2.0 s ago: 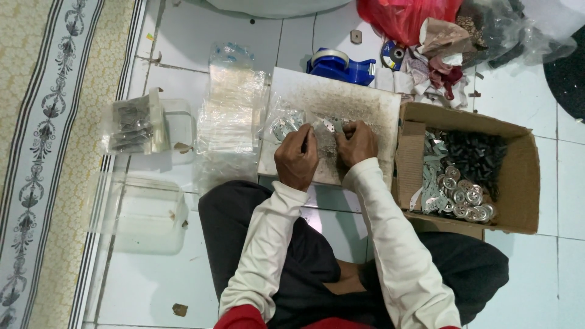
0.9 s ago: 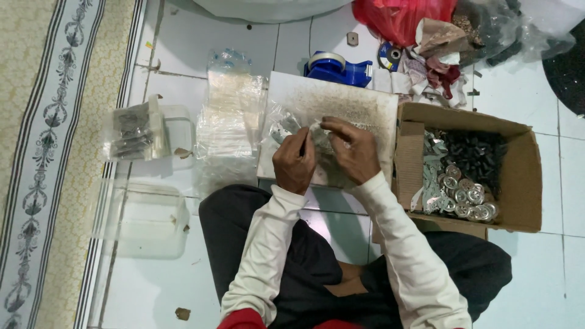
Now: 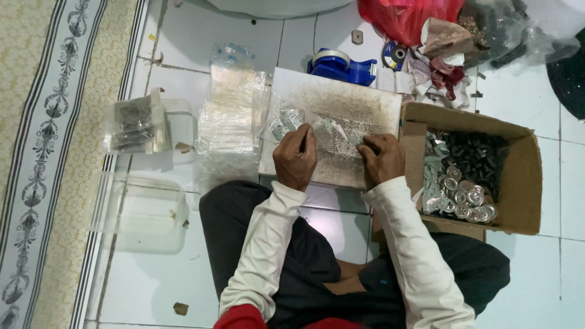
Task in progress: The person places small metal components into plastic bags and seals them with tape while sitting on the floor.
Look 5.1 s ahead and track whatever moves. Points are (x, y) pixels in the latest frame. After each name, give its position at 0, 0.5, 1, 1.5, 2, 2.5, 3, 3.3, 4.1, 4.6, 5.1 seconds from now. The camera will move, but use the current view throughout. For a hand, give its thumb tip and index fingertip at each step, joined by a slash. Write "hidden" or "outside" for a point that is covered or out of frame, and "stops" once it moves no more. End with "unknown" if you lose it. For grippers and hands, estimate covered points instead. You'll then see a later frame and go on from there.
right hand: (360, 149)/(365, 139) (351, 137)/(356, 131) (338, 134)/(343, 127) (350, 149)/(356, 137) (321, 136)/(320, 123) (317, 127)/(337, 118) (335, 135)/(339, 126) (335, 131)/(341, 125) (334, 128)/(340, 118) (335, 124)/(340, 113) (335, 122)/(341, 112)

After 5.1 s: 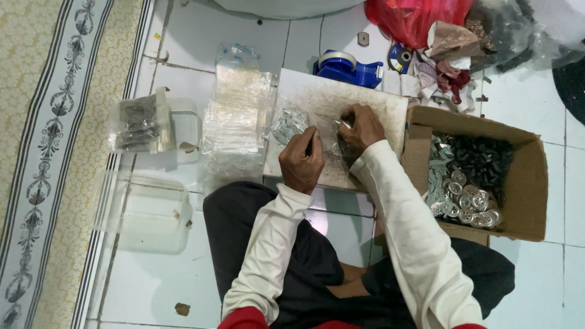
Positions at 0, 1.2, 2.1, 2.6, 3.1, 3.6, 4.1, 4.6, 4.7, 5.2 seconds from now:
clear plastic bag of metal parts: (292, 125) (294, 125) (295, 127) (366, 146) (376, 178) (381, 184) (386, 184) (412, 110) (391, 123) (353, 148)
left hand: (315, 134)/(315, 128) (317, 132)/(317, 128) (321, 133)/(321, 128) (348, 121)/(354, 122) (386, 150)/(396, 143) (364, 183)/(355, 178) (368, 169)/(378, 165) (383, 110)/(398, 94) (357, 148)/(369, 138) (323, 218)/(348, 194)
right hand: (341, 124)/(347, 114) (351, 128)/(357, 124) (337, 162)/(326, 144) (385, 154)/(389, 156) (406, 174)/(409, 171) (411, 196)/(422, 191) (415, 177)/(416, 173) (443, 106)/(492, 68) (422, 144)/(443, 117) (368, 211)/(367, 187)

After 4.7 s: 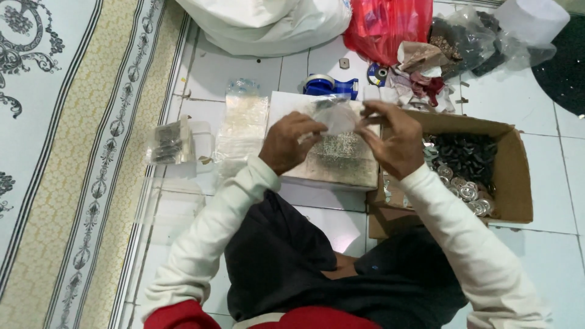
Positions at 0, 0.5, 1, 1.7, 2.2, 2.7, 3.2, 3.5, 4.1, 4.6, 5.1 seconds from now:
clear plastic bag of metal parts: (335, 114) (326, 144) (326, 145) (328, 141) (329, 140) (329, 139) (329, 139) (330, 136) (330, 140) stops
left hand: (319, 138)/(325, 129) (310, 207)/(326, 182) (307, 181)/(311, 175) (313, 168)/(308, 171) (311, 166)/(303, 174) (314, 170)/(314, 168) (311, 174)/(313, 169) (316, 174)/(314, 170) (312, 169)/(313, 165) stops
right hand: (359, 126)/(365, 103) (341, 194)/(339, 173) (337, 190)/(328, 179) (341, 172)/(344, 157) (339, 166)/(350, 148) (338, 168)/(338, 165) (332, 177)/(333, 164) (335, 173)/(335, 169) (340, 171)/(336, 169) (338, 168)/(338, 165) (338, 168)/(337, 163)

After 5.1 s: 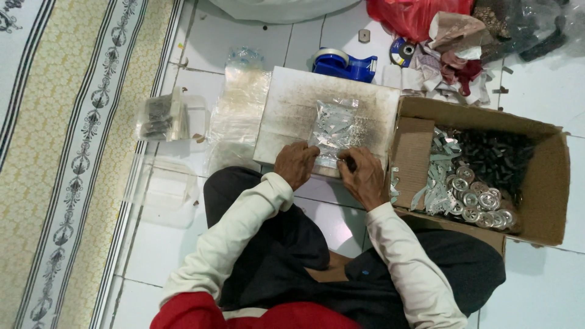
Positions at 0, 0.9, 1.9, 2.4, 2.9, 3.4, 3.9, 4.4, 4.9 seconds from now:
left hand: (312, 156)/(316, 156) (317, 164)/(317, 160) (317, 164)/(316, 161) (316, 159)/(316, 155) (317, 150)/(314, 142) (322, 158)/(328, 157) (328, 172)/(335, 152) stops
right hand: (340, 163)/(340, 158) (339, 168)/(331, 162) (336, 168)/(336, 162) (335, 162)/(338, 160) (341, 157)/(344, 155) (342, 159)/(338, 158) (378, 142)/(371, 133) (375, 66)/(369, 62) (366, 68)/(370, 67)

